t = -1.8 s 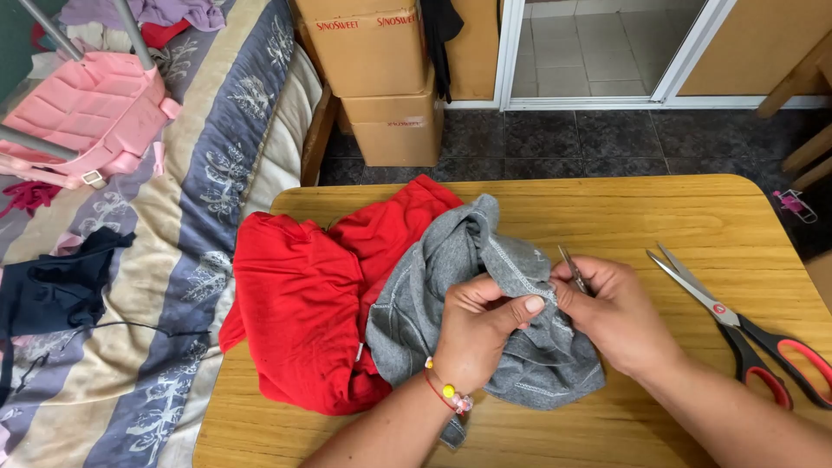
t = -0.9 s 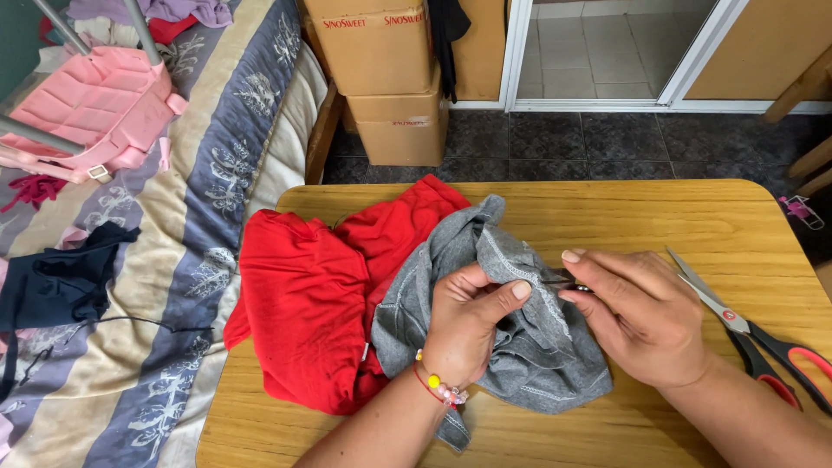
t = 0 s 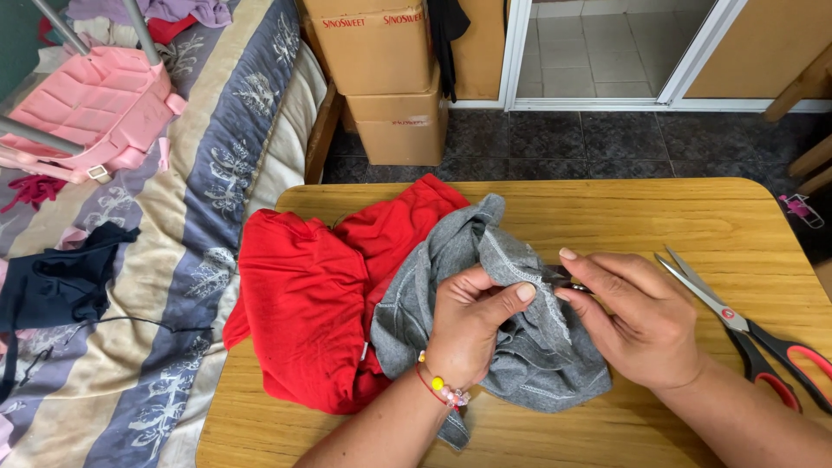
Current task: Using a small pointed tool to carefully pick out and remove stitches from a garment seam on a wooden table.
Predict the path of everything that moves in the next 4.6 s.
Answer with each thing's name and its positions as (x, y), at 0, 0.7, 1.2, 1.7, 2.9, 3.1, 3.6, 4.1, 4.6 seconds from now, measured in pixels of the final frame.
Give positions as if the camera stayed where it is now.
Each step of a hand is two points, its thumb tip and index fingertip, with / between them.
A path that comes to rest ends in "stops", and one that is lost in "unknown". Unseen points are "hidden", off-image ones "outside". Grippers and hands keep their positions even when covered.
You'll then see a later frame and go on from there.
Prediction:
left hand: (533, 292)/(531, 274) (541, 294)/(535, 299) (542, 297)/(540, 292) (540, 296)/(538, 294) (542, 298)/(540, 295) (538, 296)/(538, 291) (542, 297)/(540, 299) (545, 300)/(545, 297) (541, 297)/(539, 293)
right hand: (562, 292)/(570, 255) (565, 293)/(570, 265) (565, 295)/(563, 275) (568, 296)/(566, 272) (569, 293)/(571, 270) (567, 294)/(571, 271) (568, 295)/(572, 268) (567, 299)/(564, 278) (564, 297)/(565, 274)

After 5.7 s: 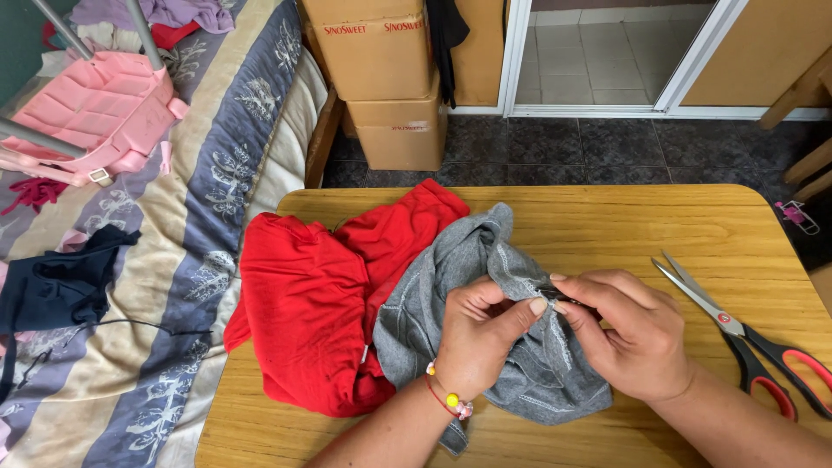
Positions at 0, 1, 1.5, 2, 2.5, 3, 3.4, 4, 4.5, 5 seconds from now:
small dark thread snips: (563, 296) (569, 295) (570, 295) (567, 297) (594, 286) (575, 301) (585, 303) (614, 266) (607, 268) (606, 275)
left hand: (545, 303)/(545, 296) (537, 296)/(536, 289) (539, 299)/(539, 290) (542, 301)/(544, 297) (537, 301)/(536, 306) (532, 294)/(530, 293) (512, 283)/(504, 277) (524, 288)/(524, 286) (543, 300)/(524, 315) (549, 308)/(540, 306)
right hand: (562, 302)/(559, 282) (566, 298)/(564, 271) (562, 299)/(566, 275) (559, 302)/(563, 275) (572, 292)/(573, 260) (541, 314)/(553, 323) (569, 310)/(563, 297) (583, 268)/(562, 257) (566, 273)/(568, 284) (566, 278)/(566, 277)

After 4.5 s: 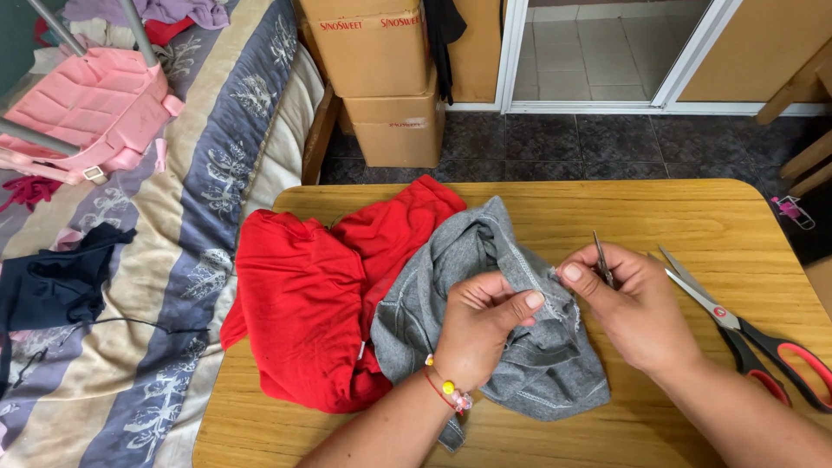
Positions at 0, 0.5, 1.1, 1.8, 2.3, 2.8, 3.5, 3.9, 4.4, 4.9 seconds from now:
small dark thread snips: (603, 263) (602, 270) (589, 261) (586, 271) (569, 281) (570, 284) (550, 284) (541, 287) stops
left hand: (540, 296)/(521, 310) (545, 303)/(537, 301) (551, 304)/(551, 283) (532, 286)/(530, 284) (525, 284)/(524, 281) (528, 287)/(528, 281) (537, 293)/(539, 279) (539, 295)/(540, 289) stops
right hand: (563, 269)/(565, 280) (562, 274)/(563, 272) (555, 277)/(561, 266) (566, 280)/(564, 237) (561, 291)/(556, 254) (557, 293)/(554, 253) (555, 294)/(551, 261) (572, 288)/(543, 268) (559, 295)/(544, 267) (553, 302)/(538, 268)

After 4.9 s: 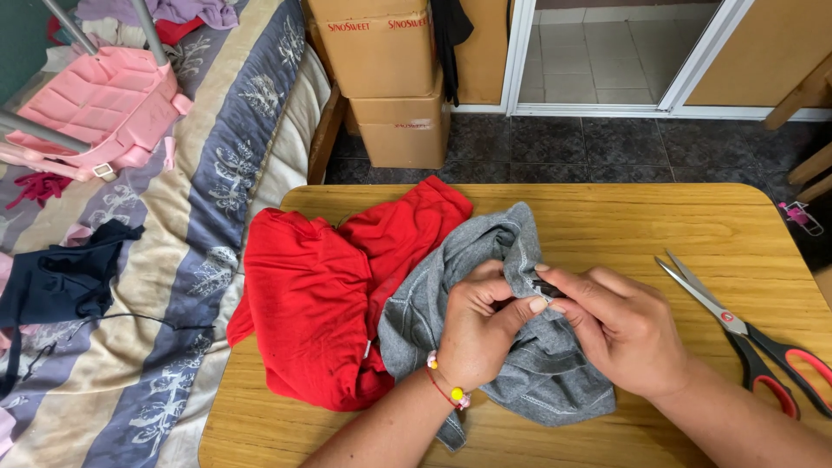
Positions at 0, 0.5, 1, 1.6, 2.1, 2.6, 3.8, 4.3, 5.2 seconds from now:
small dark thread snips: (551, 290) (550, 292) (596, 281) (599, 284) (605, 268) (607, 263) (579, 286) (572, 286) (595, 286)
left hand: (546, 299)/(550, 289) (546, 301)/(547, 305) (536, 290)/(535, 285) (514, 280)/(515, 265) (547, 300)/(546, 279) (560, 309)/(560, 288) (532, 287)/(534, 275) (537, 290)/(539, 278) (535, 289)/(530, 291)
right hand: (559, 304)/(545, 270) (557, 307)/(542, 274) (556, 299)/(560, 264) (590, 289)/(581, 272) (565, 282)/(569, 280) (567, 275)/(569, 266) (563, 297)/(563, 256) (562, 296)/(562, 260) (572, 288)/(573, 256)

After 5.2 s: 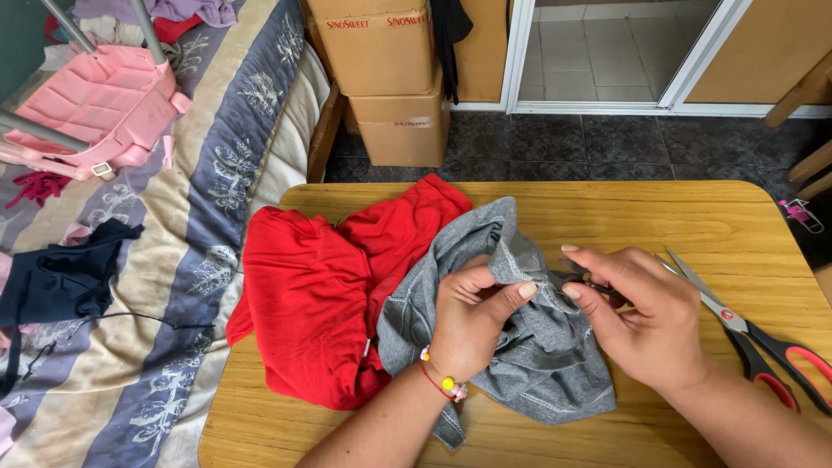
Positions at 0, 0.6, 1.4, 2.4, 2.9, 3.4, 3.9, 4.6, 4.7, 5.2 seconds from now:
small dark thread snips: (594, 283) (567, 285) (552, 287) (543, 288) (588, 291) (582, 306) (600, 271) (605, 273) (603, 273) (583, 271)
left hand: (534, 287)/(529, 289) (537, 289)/(542, 279) (541, 297)/(542, 292) (544, 296)/(535, 321) (530, 281)/(533, 299) (492, 265)/(490, 253) (539, 288)/(518, 254) (565, 316)/(565, 308) (564, 315)/(566, 298) (552, 301)/(553, 294)
right hand: (571, 285)/(572, 253) (559, 293)/(558, 259) (558, 297)/(554, 264) (559, 300)/(543, 272) (548, 303)/(565, 307) (571, 307)/(572, 301) (566, 271)/(556, 262) (565, 274)/(570, 279) (563, 275)/(567, 278) (557, 281)/(557, 264)

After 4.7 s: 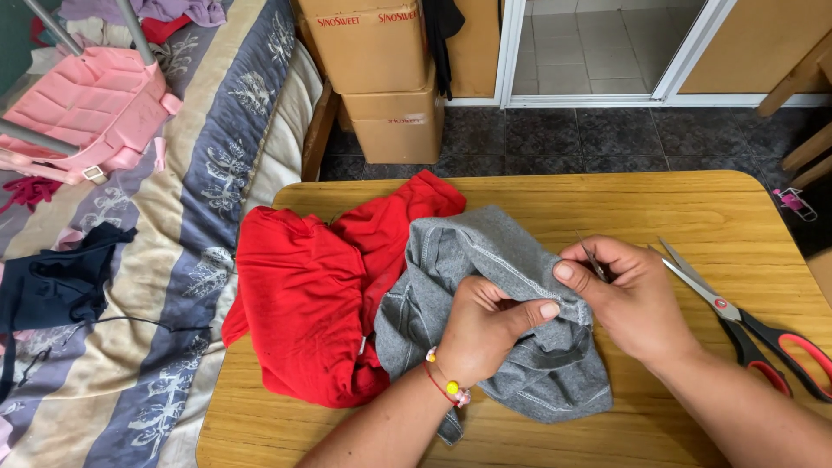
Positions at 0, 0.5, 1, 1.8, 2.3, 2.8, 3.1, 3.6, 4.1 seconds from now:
small dark thread snips: (595, 265) (576, 264) (570, 276) (566, 279) (560, 279) (555, 280) stops
left hand: (557, 308)/(558, 291) (545, 294)/(545, 287) (530, 286)/(532, 281) (533, 288)/(537, 280) (535, 289)/(539, 282) stops
right hand: (555, 268)/(560, 271) (550, 274)/(550, 258) (559, 289)/(554, 250) (556, 289)/(550, 254) (556, 289)/(557, 260) (552, 290)/(553, 261) (553, 289)/(544, 271) (559, 289)/(545, 269) (559, 291)/(553, 267)

